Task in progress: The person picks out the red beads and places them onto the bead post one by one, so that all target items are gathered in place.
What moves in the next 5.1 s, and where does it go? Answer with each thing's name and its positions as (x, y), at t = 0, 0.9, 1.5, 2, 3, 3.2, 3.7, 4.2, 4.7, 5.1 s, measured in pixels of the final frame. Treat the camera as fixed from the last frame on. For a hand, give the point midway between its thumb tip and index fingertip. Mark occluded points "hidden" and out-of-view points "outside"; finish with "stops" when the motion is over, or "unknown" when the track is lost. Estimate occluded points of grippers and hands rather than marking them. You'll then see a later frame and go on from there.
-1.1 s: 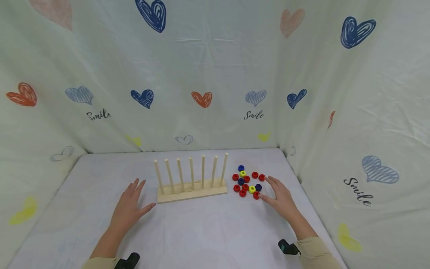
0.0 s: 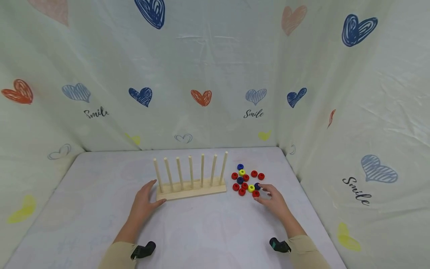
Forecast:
red bead: (256, 194) (256, 194) (256, 194) (256, 194) (252, 185) (249, 181) (244, 175) (239, 167) (234, 159) (231, 154)
right hand: (255, 193) (253, 195) (254, 196) (254, 196) (250, 186) (247, 183) (242, 176) (236, 168) (231, 159) (229, 154)

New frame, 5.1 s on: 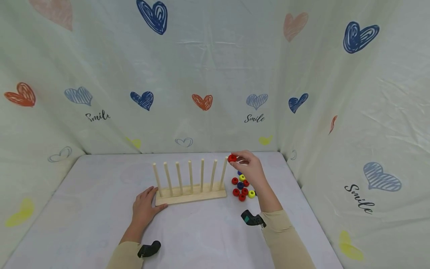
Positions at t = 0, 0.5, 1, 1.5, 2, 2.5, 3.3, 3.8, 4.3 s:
red bead: (232, 158) (229, 155) (227, 155) (226, 158) (226, 160) (221, 187) stops
right hand: (229, 158) (226, 155) (224, 155) (223, 157) (223, 160) (224, 163) (231, 170) (235, 177) (237, 184)

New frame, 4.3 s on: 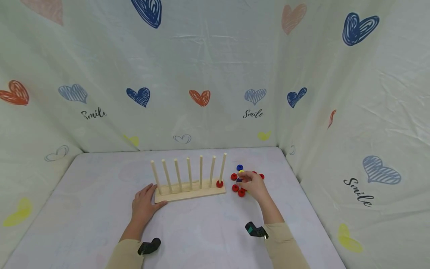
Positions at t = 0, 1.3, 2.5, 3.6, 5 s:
right hand: (236, 181) (240, 192) (239, 195) (238, 197) (237, 188)

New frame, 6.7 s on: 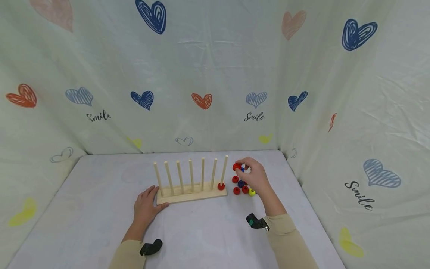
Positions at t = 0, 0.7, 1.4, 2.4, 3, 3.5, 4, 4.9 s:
red bead: (236, 167) (234, 160) (229, 154) (225, 154) (225, 156) (221, 180) stops
right hand: (234, 167) (232, 160) (227, 155) (224, 156) (223, 157) (223, 158) (226, 161) (233, 173)

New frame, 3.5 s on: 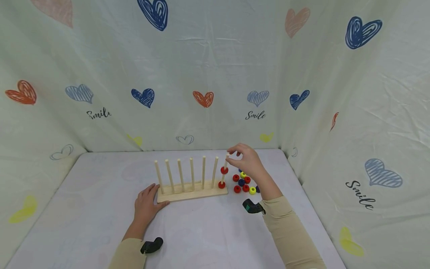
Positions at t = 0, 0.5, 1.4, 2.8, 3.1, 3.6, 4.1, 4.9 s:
right hand: (225, 157) (227, 160) (234, 172) (237, 188) (237, 190) stops

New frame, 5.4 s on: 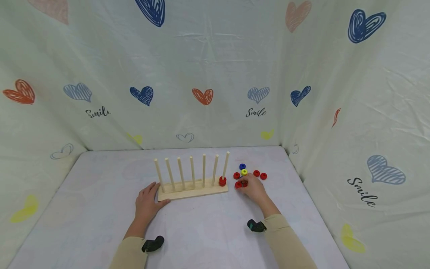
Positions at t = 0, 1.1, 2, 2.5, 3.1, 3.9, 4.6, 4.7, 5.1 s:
red bead: (239, 185) (237, 175) (238, 167) (238, 164) (236, 158) (235, 151) (230, 151) stops
right hand: (236, 188) (235, 178) (236, 169) (236, 165) (234, 160) (232, 152) (227, 152) stops

